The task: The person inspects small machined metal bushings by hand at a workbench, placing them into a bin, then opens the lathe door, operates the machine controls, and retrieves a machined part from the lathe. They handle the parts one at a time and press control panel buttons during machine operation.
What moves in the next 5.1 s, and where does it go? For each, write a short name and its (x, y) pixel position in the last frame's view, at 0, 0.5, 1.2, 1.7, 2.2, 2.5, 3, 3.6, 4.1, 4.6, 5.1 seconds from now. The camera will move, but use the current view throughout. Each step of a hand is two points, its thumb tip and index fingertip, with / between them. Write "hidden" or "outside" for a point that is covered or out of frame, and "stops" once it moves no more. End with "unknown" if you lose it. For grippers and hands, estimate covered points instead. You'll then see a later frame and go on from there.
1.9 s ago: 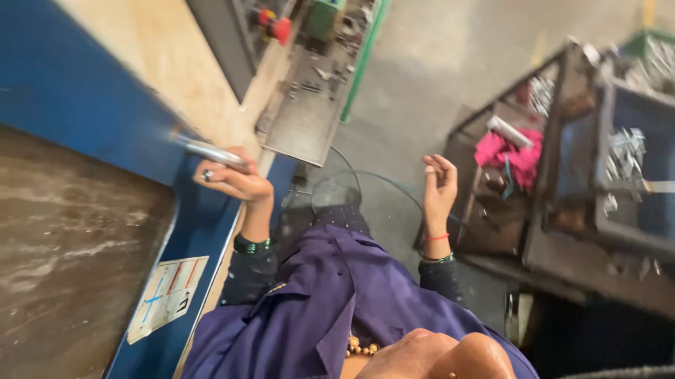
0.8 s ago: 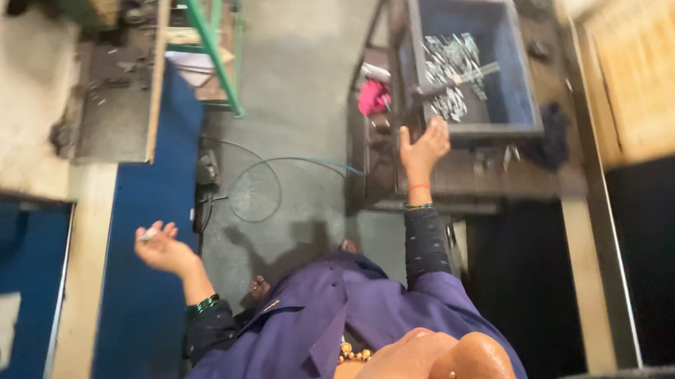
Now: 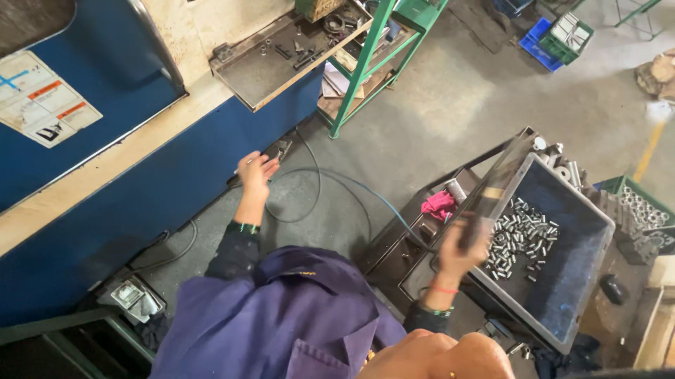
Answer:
air blow gun with long nozzle: (477, 218) (330, 222) (322, 211) (316, 224) (310, 230) (311, 232) (315, 233) (314, 233) (315, 231) (316, 233) (322, 235)
small metal bushing: (251, 162) (260, 161) (270, 165) (264, 175) (259, 180) (257, 178) (264, 174) (262, 176) (264, 174) (266, 171) (267, 177)
left hand: (260, 147)/(258, 142) (264, 140)/(264, 141) (268, 146)/(276, 145) (259, 149)/(269, 153) (257, 155)/(264, 157) (256, 156)/(263, 156) (263, 151)/(272, 153) (263, 152)/(269, 157) (270, 174)/(275, 169) (266, 165)/(272, 156) (267, 155)/(275, 154)
right hand: (461, 223)/(468, 214) (341, 242)/(339, 223) (330, 232)/(330, 215) (325, 243)/(324, 226) (319, 251)/(319, 231) (315, 255)/(317, 235) (317, 255)/(320, 236) (318, 257)/(320, 236) (319, 255)/(321, 234) (321, 257)/(323, 237) (325, 259)/(327, 238)

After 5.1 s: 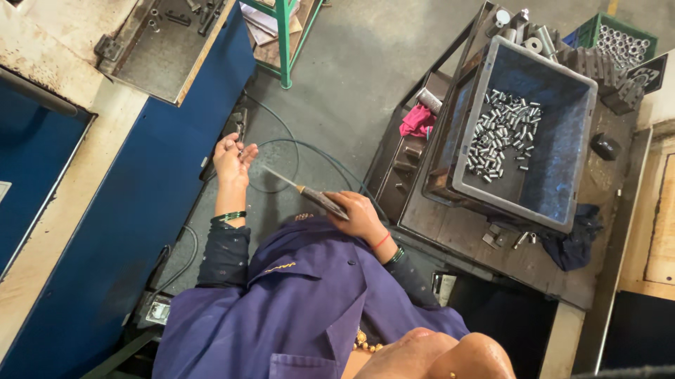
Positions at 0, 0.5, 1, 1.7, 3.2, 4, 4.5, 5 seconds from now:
air blow gun with long nozzle: (317, 198) (478, 154) (491, 146) hidden hidden hidden (477, 161) (477, 161)
small metal bushing: (239, 154) (237, 167) (229, 180) (231, 148) (212, 233) (226, 167) (287, 169) (329, 216)
left hand: (229, 131)/(236, 127) (229, 147)/(236, 141) (221, 164)/(227, 157) (223, 130)/(227, 124) (191, 228)/(189, 221) (236, 157)/(223, 149) (297, 170)/(295, 160) (335, 219)/(329, 209)
right hand: (330, 214)/(324, 194) (456, 162)/(457, 162) (475, 137)/(473, 144) (479, 134)/(499, 135) outside (323, 92)/(321, 83) (380, 144)/(382, 137) (494, 254)/(501, 249)

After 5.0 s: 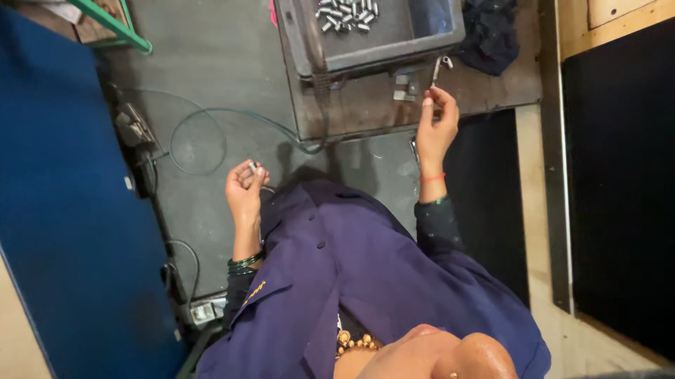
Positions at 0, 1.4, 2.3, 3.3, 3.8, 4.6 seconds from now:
air blow gun with long nozzle: (312, 26) (312, 26) (312, 26) (312, 26) (312, 26) (329, 2)
small metal bushing: (254, 167) (345, 149) hidden (377, 112) (370, 130) (230, 153)
small metal bushing: (447, 63) (447, 63) (451, 51) (412, 111) (385, 126) (204, 165)
small flat metal snap gauge: (405, 87) (354, 146) (387, 80) stops
left hand: (261, 167)/(250, 160) (349, 158)/(346, 156) (339, 90)/(339, 78) (381, 91)/(393, 89) (369, 107)/(385, 108) (201, 138)/(217, 133)
right hand: (429, 98)/(434, 88) (363, 141)/(364, 136) (428, 52)/(442, 30) (400, 112)/(414, 89) (381, 123)/(394, 102) (320, 19)/outside

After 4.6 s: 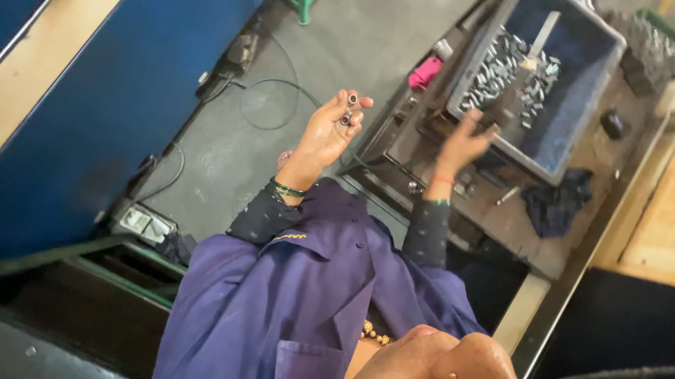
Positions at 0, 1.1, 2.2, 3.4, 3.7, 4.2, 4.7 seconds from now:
air blow gun with long nozzle: (514, 93) (332, 166) (458, 119) (513, 103) (514, 100) (495, 106) (495, 106)
small metal bushing: (346, 119) (258, 81) (289, 109) (326, 141) (330, 146) (354, 131) (363, 146)
small metal bushing: (352, 100) (253, 63) (291, 87) (321, 107) (323, 112) (343, 107) (364, 122)
left hand: (341, 91)/(353, 98) (245, 55)/(253, 57) (280, 73)/(300, 83) (312, 84)/(343, 120) (317, 87)/(342, 126) (328, 95)/(354, 111) (349, 109)/(386, 124)
right hand: (480, 101)/(505, 109) (343, 186)/(350, 175) (429, 141)/(443, 130) (474, 110)/(517, 114) (475, 125)/(519, 132) (397, 153)/(416, 136) (366, 152)/(367, 137)

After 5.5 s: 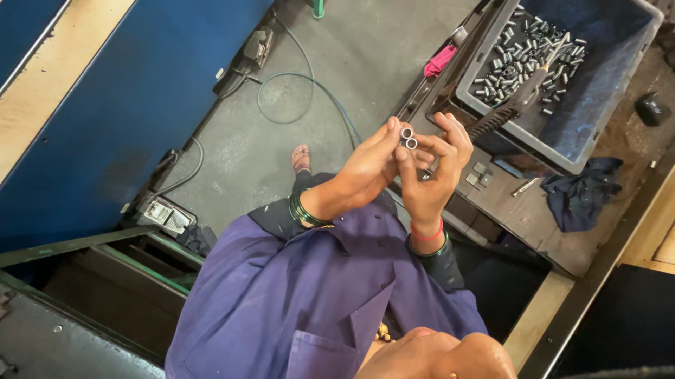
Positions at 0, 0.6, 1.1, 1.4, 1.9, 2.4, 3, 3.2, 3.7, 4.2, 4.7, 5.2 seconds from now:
small metal bushing: (411, 143) (396, 161) (362, 176) hidden hidden hidden hidden (407, 152) hidden hidden hidden hidden
small metal bushing: (406, 133) (399, 156) (377, 166) (373, 167) (415, 157) (433, 159) (429, 153) (426, 139) (414, 166) (435, 165) (421, 150) (418, 151)
cylindrical steel plug gauge: (524, 186) (524, 186) (523, 183) (524, 182) (471, 203) (439, 179) (430, 177) (420, 177) (432, 173) (459, 178) (428, 177) (421, 176)
left hand: (390, 119)/(411, 130) (391, 143)/(401, 151) (373, 150)/(377, 165) (371, 154)/(378, 161) (416, 147)/(415, 159) (434, 145)/(435, 158) (435, 145)/(434, 150) (424, 119)/(429, 138) (415, 141)/(426, 155) (426, 158)/(439, 171) (419, 139)/(424, 153) (422, 142)/(425, 155)
right hand: (399, 147)/(419, 137) (393, 160)/(407, 145) (511, 177)/(529, 175) (519, 174)/(527, 169) (453, 215)/(463, 198) (427, 195)/(436, 178) (423, 194)/(413, 183) (413, 195)/(408, 183) (411, 176)/(426, 168) (438, 174)/(447, 168) (422, 187)/(429, 177) (417, 187)/(403, 178)

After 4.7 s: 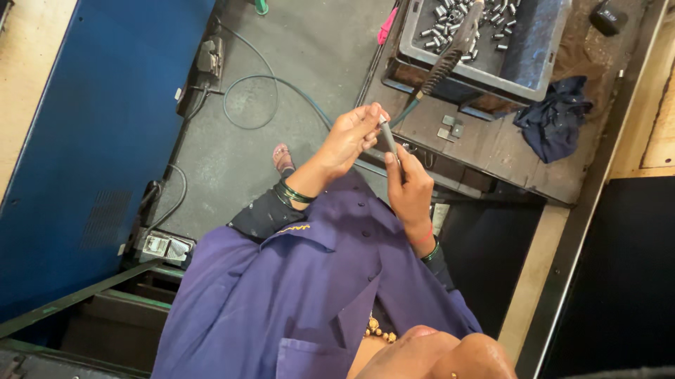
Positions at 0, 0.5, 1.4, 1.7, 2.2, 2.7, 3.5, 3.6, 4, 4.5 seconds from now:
small metal bushing: hidden hidden (358, 123) (356, 125) (358, 128) (366, 138) hidden hidden hidden hidden
small metal bushing: (381, 119) (377, 120) (364, 106) (360, 106) (363, 108) (371, 113) (393, 156) (393, 156) (375, 125) (377, 133)
cylindrical steel plug gauge: (390, 143) (382, 144) (395, 141) (406, 138) (400, 141) (399, 150) (413, 149) (410, 149) (389, 156) (385, 153)
left hand: (375, 108)/(384, 121) (378, 110)/(385, 123) (355, 98)/(377, 110) (350, 95)/(371, 109) (352, 99)/(367, 112) (358, 111)/(383, 120) (390, 145)/(402, 148) (393, 145)/(403, 148) (368, 118)/(378, 127) (378, 126)/(381, 130)
right hand: (390, 156)/(395, 144) (385, 157)/(370, 152) (397, 154)/(383, 155) (407, 151)/(393, 154) (401, 152)/(388, 154) (381, 161)/(386, 153) (396, 155)/(404, 148) (396, 155)/(403, 145) (388, 166)/(392, 154) (385, 167)/(384, 156)

